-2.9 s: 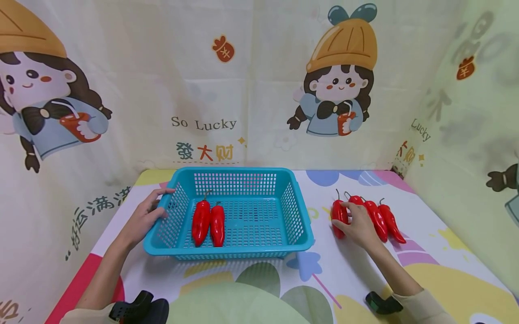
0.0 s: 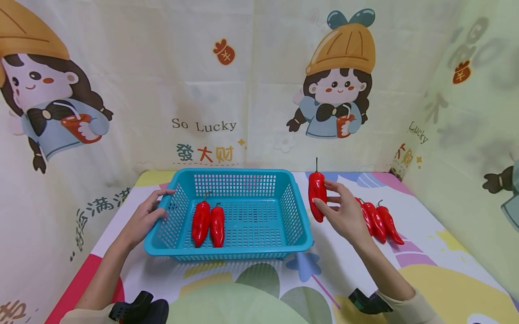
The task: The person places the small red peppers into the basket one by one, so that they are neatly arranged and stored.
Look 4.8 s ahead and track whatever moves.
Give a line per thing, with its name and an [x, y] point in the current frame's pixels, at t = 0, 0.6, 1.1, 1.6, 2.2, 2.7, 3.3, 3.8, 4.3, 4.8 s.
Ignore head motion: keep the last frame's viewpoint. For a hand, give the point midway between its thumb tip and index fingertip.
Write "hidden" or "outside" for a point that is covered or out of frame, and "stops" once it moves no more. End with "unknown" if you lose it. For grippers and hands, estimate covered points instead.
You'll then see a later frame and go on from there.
small red pepper: [317, 195] [305, 191] [295, 191] [284, 193] [271, 197] [261, 199] [253, 203] [245, 207] [241, 214] [240, 216]
right hand: [322, 195] [309, 191] [299, 190] [286, 193] [273, 195] [262, 197] [253, 201] [245, 204] [241, 211] [241, 214]

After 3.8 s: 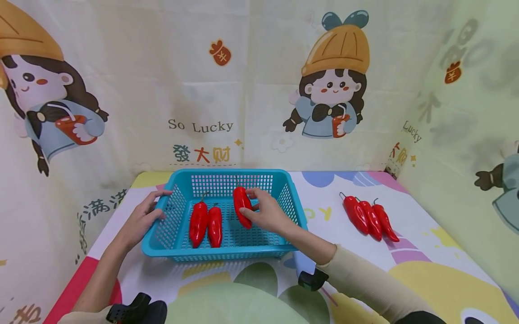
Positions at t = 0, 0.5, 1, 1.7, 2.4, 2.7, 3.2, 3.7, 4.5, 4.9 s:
small red pepper: [242, 207] [239, 214] [237, 216] [234, 225] stops
right hand: [243, 204] [239, 211] [239, 214] [234, 225] [238, 213] [244, 207] [255, 203] [267, 202] [286, 201] [295, 201]

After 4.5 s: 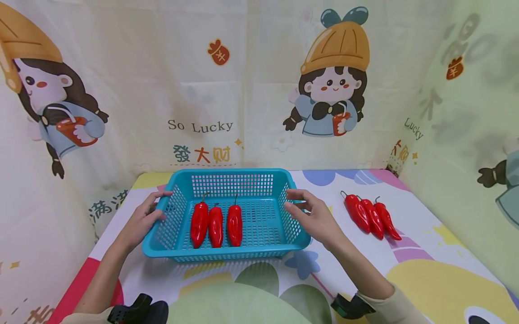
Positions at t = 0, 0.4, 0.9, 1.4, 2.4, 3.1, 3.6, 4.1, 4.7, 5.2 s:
right hand: [287, 201] [295, 200] [305, 200] [311, 204] [327, 204] [342, 201] [350, 200] [357, 203] [358, 201] [356, 205]

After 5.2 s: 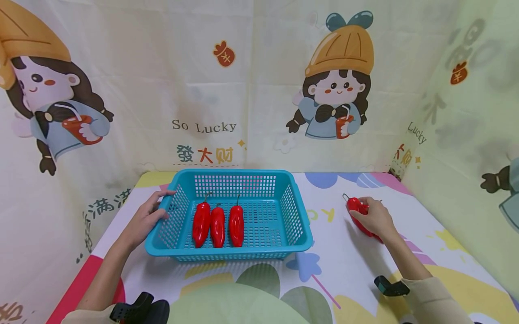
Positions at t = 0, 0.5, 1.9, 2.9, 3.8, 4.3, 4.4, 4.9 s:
small red pepper: [359, 216] [353, 216] [344, 209] [333, 200] [316, 196] [301, 195] [299, 195] [287, 200]
right hand: [358, 208] [355, 213] [347, 206] [335, 196] [319, 193] [305, 192] [302, 192] [289, 198]

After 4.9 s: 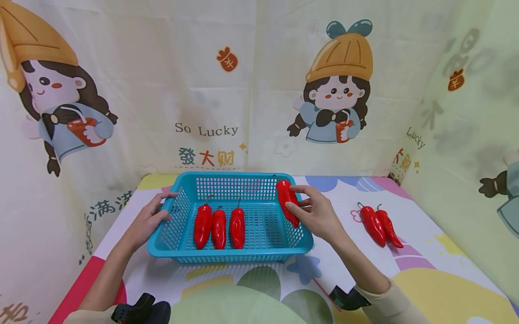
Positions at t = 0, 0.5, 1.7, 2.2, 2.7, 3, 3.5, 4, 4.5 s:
small red pepper: [288, 202] [274, 212] [264, 223] [257, 230] stops
right hand: [290, 200] [274, 209] [261, 219] [256, 225] [257, 234] [258, 234] [258, 228] [263, 210] [276, 203]

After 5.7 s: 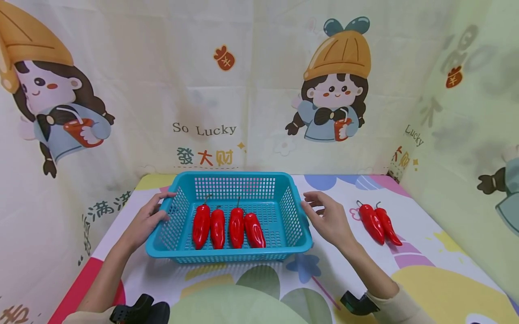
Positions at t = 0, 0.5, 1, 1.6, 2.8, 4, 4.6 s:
right hand: [304, 202] [311, 206] [319, 207] [330, 206] [351, 210] [366, 215] [367, 216]

